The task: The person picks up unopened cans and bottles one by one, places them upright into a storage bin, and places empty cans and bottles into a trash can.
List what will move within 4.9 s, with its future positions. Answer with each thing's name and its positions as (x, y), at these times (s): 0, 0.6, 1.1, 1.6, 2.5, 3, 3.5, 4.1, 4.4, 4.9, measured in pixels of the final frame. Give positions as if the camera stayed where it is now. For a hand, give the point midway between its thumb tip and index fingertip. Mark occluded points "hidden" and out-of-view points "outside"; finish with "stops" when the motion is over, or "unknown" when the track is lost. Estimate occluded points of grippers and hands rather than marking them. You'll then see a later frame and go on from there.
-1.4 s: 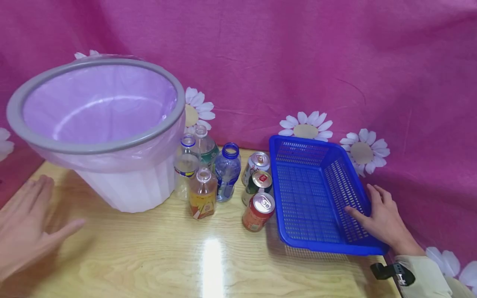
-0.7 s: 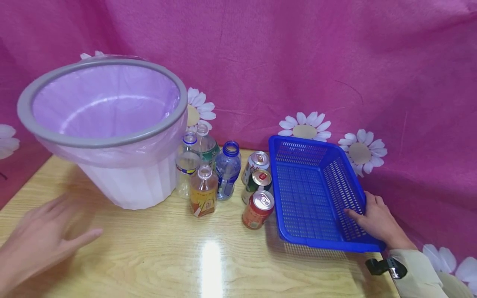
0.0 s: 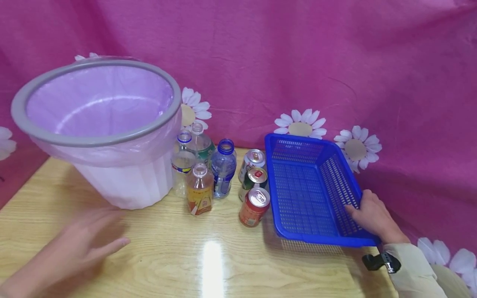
left hand: (137, 224) (158, 210) (176, 202) (189, 194) (203, 183) (209, 181) (210, 183) (214, 184) stops

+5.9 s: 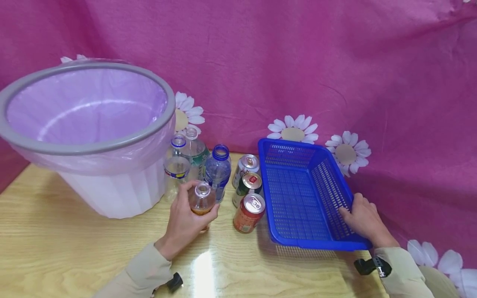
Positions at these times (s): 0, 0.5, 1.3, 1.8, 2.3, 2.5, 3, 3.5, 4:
clear plastic bottle with yellow label: (202, 200) (200, 202) (197, 199) (196, 195) (195, 192) (194, 189) (190, 182) (186, 173) (181, 167)
left hand: (213, 193) (211, 195) (210, 191) (208, 188) (207, 184) (207, 182) (205, 174) (204, 165) (200, 161)

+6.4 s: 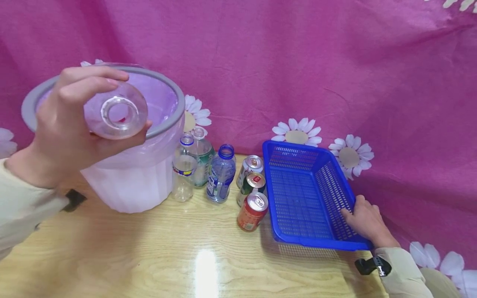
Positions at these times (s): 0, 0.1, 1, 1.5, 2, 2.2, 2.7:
clear plastic bottle with yellow label: (117, 110) (116, 111) (102, 96) (104, 92) (114, 102) (115, 103) hidden
left hand: (135, 113) (135, 112) (121, 93) (126, 90) (133, 102) (135, 105) unknown

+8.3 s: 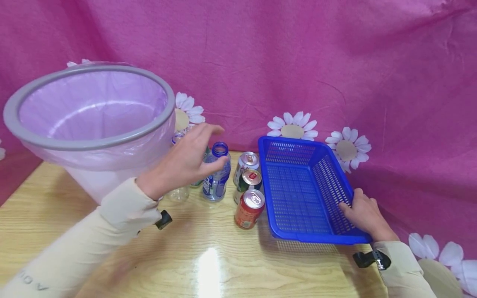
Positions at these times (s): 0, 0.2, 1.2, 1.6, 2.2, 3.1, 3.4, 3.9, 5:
left hand: (230, 145) (231, 145) (233, 146) (230, 145) (229, 149) (229, 152) (230, 154) (231, 158) (232, 158)

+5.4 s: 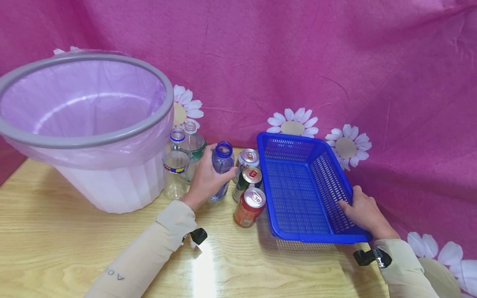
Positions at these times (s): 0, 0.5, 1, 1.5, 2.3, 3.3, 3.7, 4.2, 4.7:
blue plastic bottle: (221, 171) (221, 172) (222, 175) (222, 177) (224, 179) (227, 163) (231, 155) (238, 148) (249, 141)
left hand: (232, 156) (232, 159) (233, 161) (234, 166) (237, 169) (241, 156) (245, 150) (252, 145) (261, 139)

